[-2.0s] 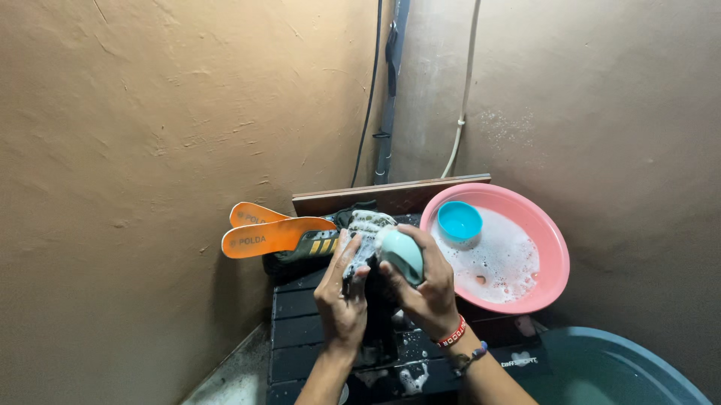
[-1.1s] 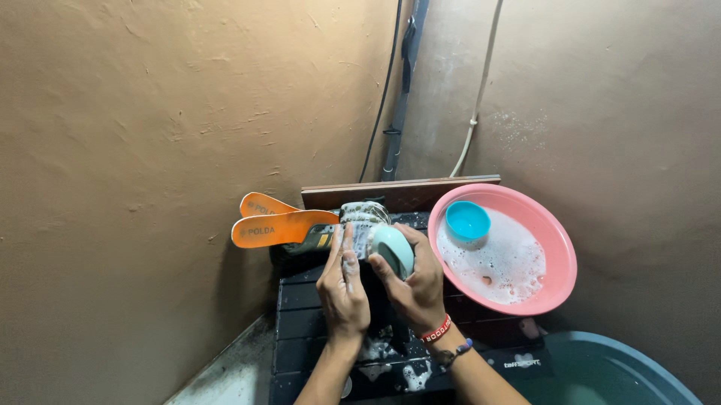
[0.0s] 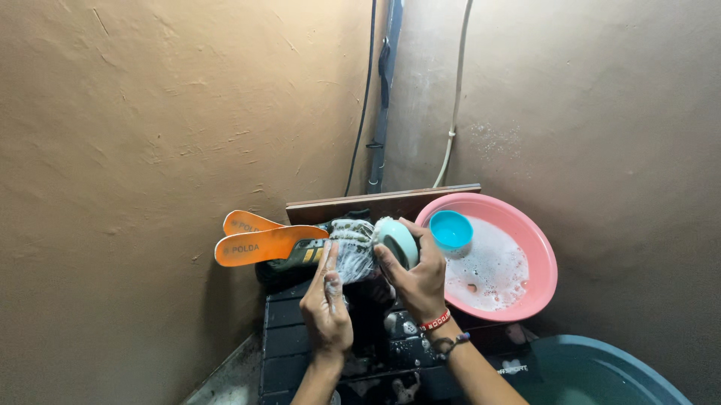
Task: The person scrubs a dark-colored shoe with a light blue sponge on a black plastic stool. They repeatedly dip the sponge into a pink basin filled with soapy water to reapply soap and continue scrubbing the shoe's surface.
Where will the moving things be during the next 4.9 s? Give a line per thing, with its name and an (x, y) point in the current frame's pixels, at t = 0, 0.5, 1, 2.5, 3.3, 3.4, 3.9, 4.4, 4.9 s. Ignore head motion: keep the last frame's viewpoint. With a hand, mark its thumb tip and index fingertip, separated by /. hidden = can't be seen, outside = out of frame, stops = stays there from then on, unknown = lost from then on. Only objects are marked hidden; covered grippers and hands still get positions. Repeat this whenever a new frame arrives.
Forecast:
dark green shoe with orange stripes: (355, 254) (366, 258) (339, 257) (346, 278) (342, 267) (346, 269) (349, 264) (355, 263) (341, 264)
light blue scrubbing brush (sponge): (395, 242) (403, 237) (380, 264) (401, 264) (389, 254) (390, 256) (394, 256) (396, 255) (389, 257)
left hand: (330, 276)/(336, 246) (340, 282)/(354, 252) (297, 267)/(318, 247) (347, 274)/(325, 232) (358, 262)/(319, 247) (363, 270)/(325, 249) (366, 269)/(332, 237) (374, 271)/(335, 235) (353, 269)/(317, 236)
right hand: (379, 248)/(402, 223) (383, 248)/(405, 216) (363, 275)/(383, 247) (397, 254)/(407, 239) (389, 256)/(389, 264) (388, 263)/(398, 268) (386, 259)/(397, 272) (387, 261)/(402, 269) (385, 254)/(396, 271)

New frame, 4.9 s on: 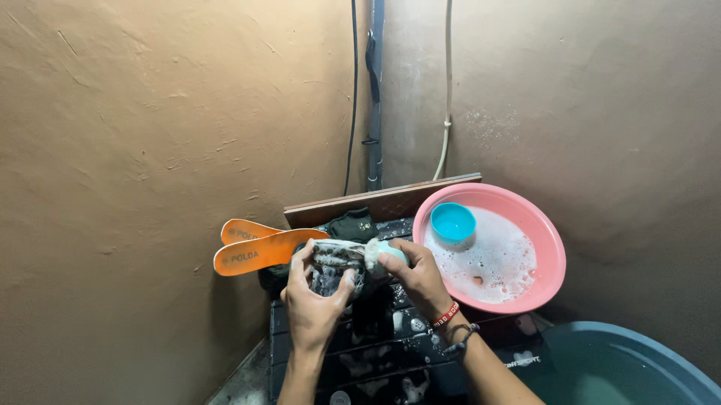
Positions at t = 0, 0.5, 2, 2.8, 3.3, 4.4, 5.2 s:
light blue scrubbing brush (sponge): (386, 258) (389, 257) (362, 273) (369, 272) (369, 274) (384, 259) (401, 259)
left hand: (349, 273)/(312, 241) (351, 266)/(313, 240) (337, 252)/(300, 245) (332, 254)/(299, 249) (330, 256)/(298, 254) (354, 262)/(314, 240) (335, 268)/(294, 250)
right hand: (381, 255)/(394, 271) (384, 253)/(397, 268) (350, 295)/(375, 298) (352, 291)/(378, 292) (358, 291)/(382, 290) (377, 258)/(388, 266) (390, 254)/(405, 261)

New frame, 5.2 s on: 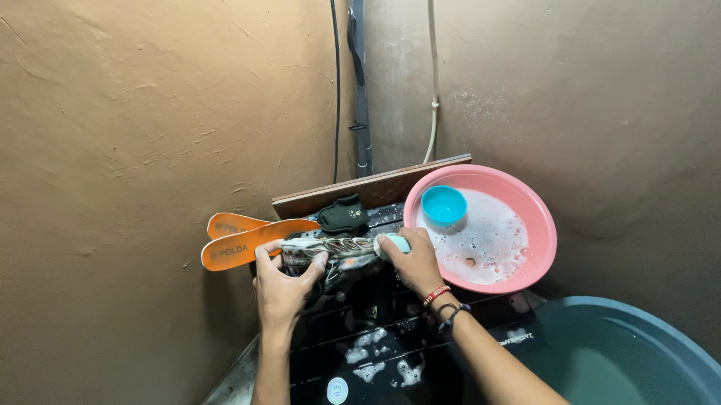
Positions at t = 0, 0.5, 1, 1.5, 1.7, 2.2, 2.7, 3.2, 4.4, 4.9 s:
dark green shoe with orange stripes: (336, 255) (328, 256) (324, 252) (328, 255) (332, 259) (330, 279) (332, 287) (330, 280) (359, 282) (366, 282)
light blue scrubbing brush (sponge): (392, 245) (371, 249) (357, 249) (364, 246) (380, 246) (388, 243) (376, 247) (389, 242) (468, 253) (478, 239)
left hand: (324, 258)/(282, 242) (331, 254)/(289, 244) (330, 254)/(293, 250) (335, 261)/(300, 244) (317, 257)/(284, 251) (315, 267)/(270, 267) (312, 270)/(280, 271) (293, 275)/(295, 305) (349, 321)/(317, 294) (345, 305)/(331, 287)
right hand: (380, 241)/(396, 247) (358, 248)/(374, 253) (346, 248)/(357, 251) (354, 251)/(368, 247) (368, 244)/(379, 244) (373, 244)/(386, 243) (365, 250)/(378, 246) (379, 240)/(392, 243) (455, 264)/(468, 260) (463, 241)/(477, 238)

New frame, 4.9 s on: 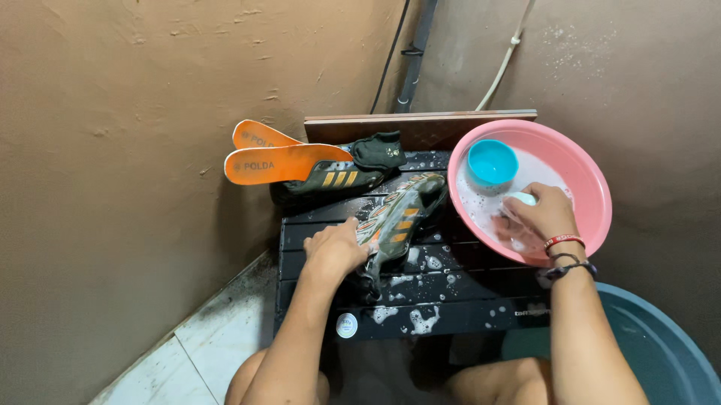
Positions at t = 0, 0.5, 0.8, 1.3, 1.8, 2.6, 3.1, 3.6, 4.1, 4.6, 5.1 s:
dark green shoe with orange stripes: (394, 225) (391, 219) (394, 222) (395, 218) (386, 220) (388, 211) (390, 216) (392, 220) (386, 222) (401, 221) (398, 224)
light blue scrubbing brush (sponge): (519, 204) (523, 218) (522, 207) (379, 257) (392, 226) (399, 219) (385, 241) (405, 211) (392, 216) (381, 271) (370, 279)
left hand: (368, 244)/(354, 224) (366, 234)/(352, 211) (356, 234)/(352, 213) (359, 232)/(368, 212) (360, 230)/(372, 224) (347, 227)/(371, 209) (346, 234)/(365, 218) (352, 240)/(372, 221) (351, 243)/(374, 224) (357, 247)/(380, 216) (357, 245)/(377, 225)
right hand: (502, 202)/(517, 202) (514, 204)/(520, 219) (512, 201)/(526, 217) (381, 269)/(383, 259) (385, 242)/(403, 232) (394, 231)/(406, 220) (376, 257)/(393, 240) (392, 222)/(410, 207) (383, 229)/(398, 215) (370, 291)/(369, 269) (360, 296)/(359, 278)

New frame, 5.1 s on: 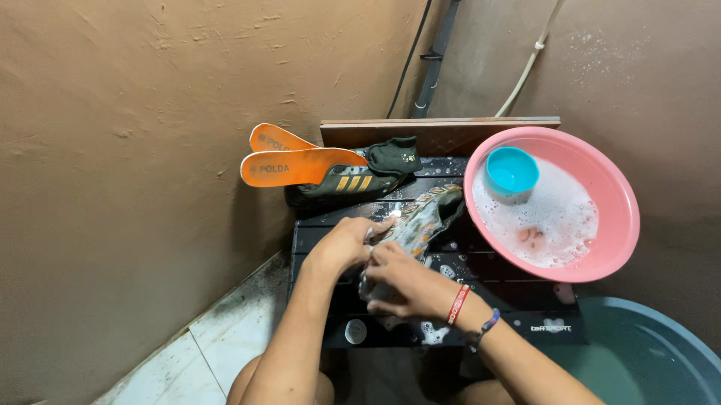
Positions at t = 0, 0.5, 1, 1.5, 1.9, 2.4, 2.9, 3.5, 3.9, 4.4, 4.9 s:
dark green shoe with orange stripes: (411, 234) (407, 227) (401, 231) (405, 231) (404, 230) (404, 231) (404, 218) (384, 245) (378, 243) (379, 248) (378, 256)
light blue scrubbing brush (sponge): (381, 288) (386, 272) (392, 257) (399, 260) (396, 258) (401, 253) (440, 207) (425, 220) (433, 207) (427, 207) (385, 222)
left hand: (369, 254)/(390, 234) (371, 244)/(387, 220) (378, 250)/(388, 235) (373, 247)/(382, 231) (377, 248)/(387, 227) (370, 246)/(383, 226) (387, 254)/(374, 207) (362, 267)/(366, 239) (413, 286)/(399, 236) (427, 291)/(406, 247) (418, 275)/(416, 259)
right hand: (370, 305)/(370, 286) (366, 284)/(371, 272) (388, 281)/(391, 259) (385, 271)/(398, 256) (383, 276)/(391, 262) (391, 266)/(403, 251) (426, 212)/(443, 208) (417, 220)/(432, 215) (429, 205)/(441, 207) (424, 203)/(431, 204) (373, 236)/(379, 222)

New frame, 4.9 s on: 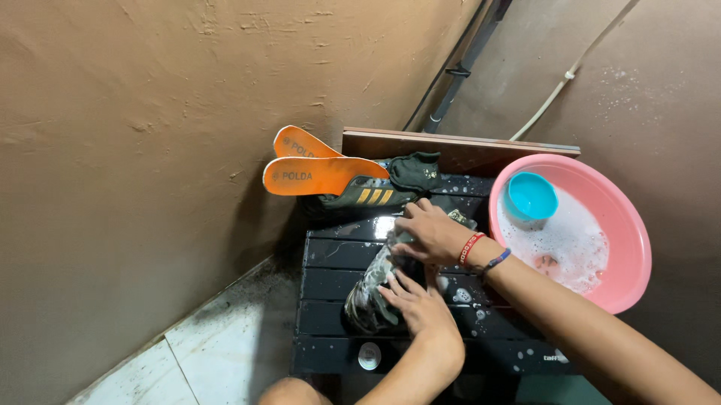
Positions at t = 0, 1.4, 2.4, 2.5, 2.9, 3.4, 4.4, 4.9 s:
light blue scrubbing brush (sponge): (406, 237) (389, 242) (391, 274) (398, 250) (394, 259) (395, 262) (395, 251) (396, 257)
left hand: (432, 294)/(427, 275) (436, 317)/(423, 281) (353, 273)/(353, 267) stops
right hand: (392, 251)/(398, 237) (375, 241)/(397, 244) (378, 280)/(389, 276) (386, 261)/(396, 253) (390, 275)/(396, 264) (385, 271)/(387, 264) (385, 258)/(391, 255) (394, 272)/(398, 260)

